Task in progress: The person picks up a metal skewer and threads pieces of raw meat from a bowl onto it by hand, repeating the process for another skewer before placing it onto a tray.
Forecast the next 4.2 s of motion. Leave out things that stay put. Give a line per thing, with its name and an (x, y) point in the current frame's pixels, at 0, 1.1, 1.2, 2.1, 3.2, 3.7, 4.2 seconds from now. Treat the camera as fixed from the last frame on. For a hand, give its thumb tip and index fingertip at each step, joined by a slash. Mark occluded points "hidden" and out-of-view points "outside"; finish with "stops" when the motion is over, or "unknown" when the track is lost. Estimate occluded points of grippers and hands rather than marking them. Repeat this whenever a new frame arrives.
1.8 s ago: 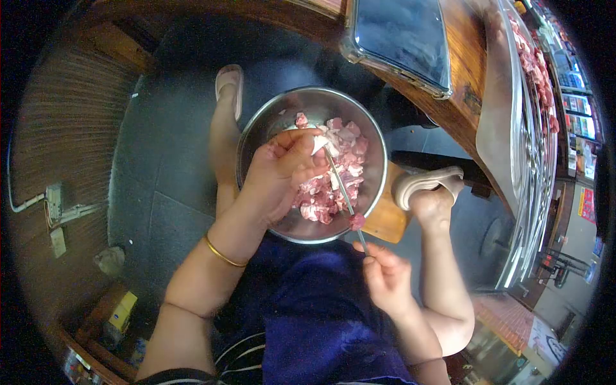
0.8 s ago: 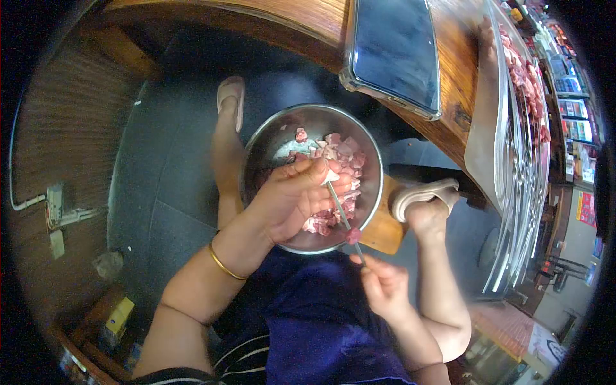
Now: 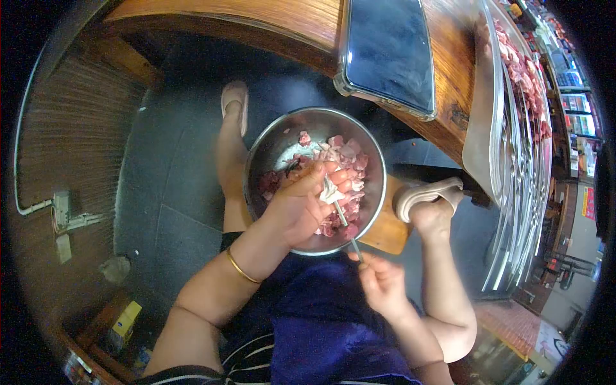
white piece of fat: (331, 194) (349, 219) (351, 216) (348, 218) (345, 224) (349, 213) (344, 221)
chunk of raw meat: (304, 139) (312, 126) (312, 128) (315, 149) (319, 168) (328, 164) (325, 172)
left hand: (318, 164)/(336, 165) (309, 148)/(312, 139) (307, 145)/(310, 138) (310, 145)/(316, 141) (314, 161)/(322, 167) (324, 159)/(341, 151) (318, 158)/(331, 162)

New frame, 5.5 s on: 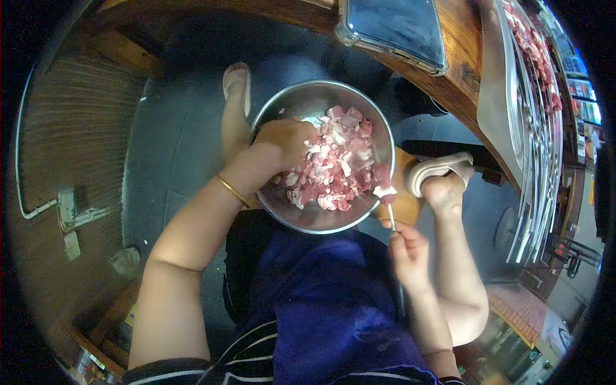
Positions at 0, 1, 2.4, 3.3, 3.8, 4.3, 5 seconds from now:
flat metal skewer: (388, 200) (387, 203) (364, 217) (383, 219) (372, 228) (366, 220) (367, 217)
white piece of fat: (385, 191) (383, 192) (359, 205) (380, 208) (367, 217) (361, 211) (362, 207)
chunk of raw meat: (382, 176) (380, 177) (353, 190) (376, 195) (362, 203) (355, 197) (355, 193)
chunk of raw meat: hidden hidden (323, 139) (365, 181) hidden hidden hidden
chunk of raw meat: hidden hidden hidden hidden (326, 160) (325, 141) (330, 141)
left hand: (302, 142)/(308, 138) (333, 189)/(332, 183) (310, 138)/(314, 129) (314, 184)/(313, 183) (316, 149)/(319, 143) (311, 132)/(324, 131) (322, 134)/(332, 134)
right hand: (393, 235)/(385, 224) (390, 238)/(384, 224) (375, 250)/(374, 233) (386, 254)/(386, 240) (385, 260)/(376, 247) (379, 256)/(371, 243) (379, 250)/(369, 237)

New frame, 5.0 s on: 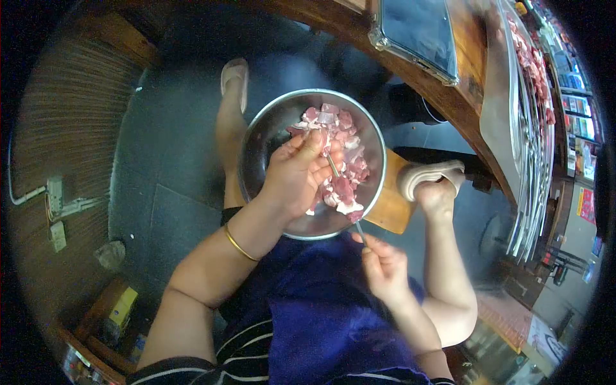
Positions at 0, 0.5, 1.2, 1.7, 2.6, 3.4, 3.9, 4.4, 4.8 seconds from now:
flat metal skewer: (355, 218) (364, 203) (360, 196) (368, 204) (388, 221) (392, 224) (399, 225) (388, 216) (391, 218)
white piece of fat: (350, 207) (358, 191) (357, 180) (370, 190) (387, 204) (388, 209) (398, 209) (385, 201) (390, 203)
chunk of raw meat: (345, 193) (356, 178) (354, 165) (362, 167) (386, 190) (387, 196) (397, 194) (385, 187) (388, 188)
chunk of raw meat: (323, 141) (348, 162) (345, 142) (353, 140) (382, 169) (385, 176) (395, 173) (379, 163) (383, 167)
left hand: (315, 133)/(325, 134) (347, 154)/(357, 156) (347, 148)/(360, 145) (364, 172)/(374, 167) (300, 142)/(310, 122) (328, 195)/(328, 192) (334, 200)/(332, 199) (334, 163)/(342, 169) (311, 172)/(319, 156)
right hand: (366, 250)/(357, 237) (374, 239)/(363, 226) (368, 230)/(355, 216) (369, 228)/(358, 215) (388, 245)/(381, 233) (389, 251)/(386, 239) (397, 251)/(392, 240) (393, 246)/(382, 236) (394, 247)/(385, 236)

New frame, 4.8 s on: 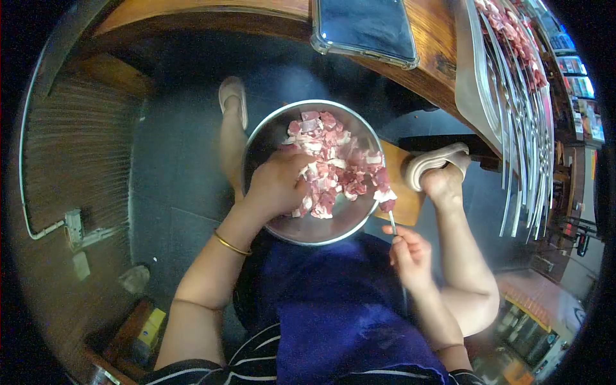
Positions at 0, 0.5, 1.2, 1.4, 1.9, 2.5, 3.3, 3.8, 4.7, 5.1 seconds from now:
flat metal skewer: (389, 210) (361, 192) (372, 197) (362, 211) (354, 194) (342, 201) (354, 199) (332, 211) (583, 145) (545, 126)
white piece of fat: (385, 195) (377, 191) (365, 184) (354, 199) (345, 180) (330, 185) (351, 180) hidden hidden hidden
chunk of raw meat: (381, 181) (372, 176) (359, 170) (348, 185) (340, 169) (325, 170) (343, 161) hidden hidden hidden
chunk of raw meat: (373, 161) (363, 155) (348, 148) (334, 165) hidden hidden (328, 134) hidden hidden hidden
left hand: (304, 176)/(309, 159) (310, 144)/(309, 137) (296, 133)/(301, 128) (287, 141)/(289, 143) (282, 149)/(284, 140) (300, 149)/(317, 139) (341, 162)/(350, 148) (320, 182)/(327, 158) (212, 177)/(275, 155) (220, 171)/(266, 154)
right hand: (395, 239)/(385, 229) (359, 211)/(359, 197) (385, 227)/(373, 215) (377, 240)/(364, 228) (363, 223)/(360, 207) (354, 229)/(339, 218) (359, 225)/(347, 214) (346, 241)/(333, 228) (580, 192)/(583, 159) (557, 121)/(547, 94)

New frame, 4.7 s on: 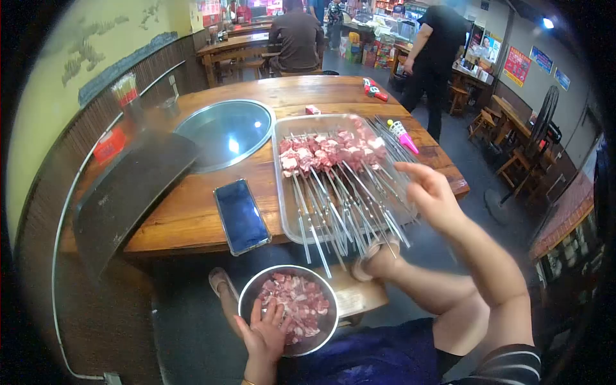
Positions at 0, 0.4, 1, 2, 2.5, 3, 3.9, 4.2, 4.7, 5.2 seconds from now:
flat metal skewer: (387, 166) (372, 182) hidden hidden hidden hidden hidden hidden hidden hidden
flat metal skewer: hidden hidden hidden (425, 183) hidden hidden (340, 327) (311, 308) (309, 304) (307, 306)
left hand: (230, 317)/(260, 300) (233, 314)/(256, 301) (262, 272)/(274, 264) (272, 302)/(263, 288) (261, 308)/(249, 299) (269, 304)/(269, 294) (266, 311)/(266, 304) (271, 308)/(272, 302) (268, 304)/(264, 298) (269, 306)/(264, 301)
right hand: (409, 186)/(398, 169) (373, 172)/(363, 163) (287, 352)/(275, 329) (430, 175)/(426, 175) (402, 164)/(405, 165) (402, 158)/(401, 160) (391, 353)/(380, 337) (328, 320)/(322, 313) (319, 314)/(313, 307) (317, 315)/(311, 309)

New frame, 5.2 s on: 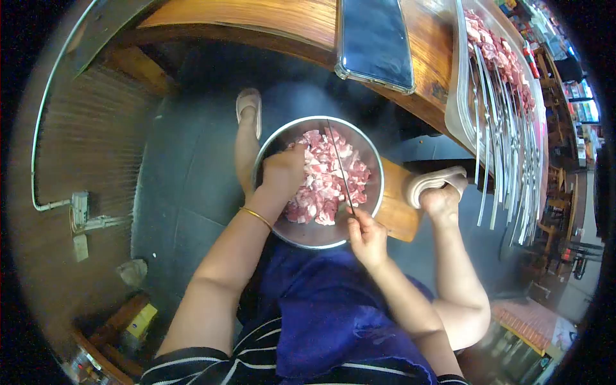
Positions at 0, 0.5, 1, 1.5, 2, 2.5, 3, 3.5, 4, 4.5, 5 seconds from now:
flat metal skewer: (349, 199) (369, 217) (353, 224) (355, 222) (355, 220) (361, 221) (354, 225) (353, 227) (355, 224) stops
chunk of raw meat: (299, 147) (301, 152) (308, 143) (306, 141) (315, 149) (325, 149) (309, 153) (305, 149) (309, 145) (316, 151) (314, 153)
left hand: (298, 168)/(296, 157) (290, 143)/(304, 144) (303, 140)/(308, 138) (302, 139)/(309, 138) (310, 145)/(317, 144) (312, 148)/(331, 143) (300, 145)/(310, 142) (295, 138)/(303, 134) (298, 138)/(306, 135) (308, 145)/(318, 144) (306, 140)/(324, 139)
right hand: (353, 219)/(352, 206) (371, 242)/(366, 223) (370, 259)/(363, 244) (374, 253)/(364, 239) (371, 252)/(360, 240) (374, 256)/(364, 241) (375, 260)/(364, 246) (376, 263)/(366, 249) (371, 258)/(362, 244) (373, 257)/(363, 243) (377, 260)/(366, 246)

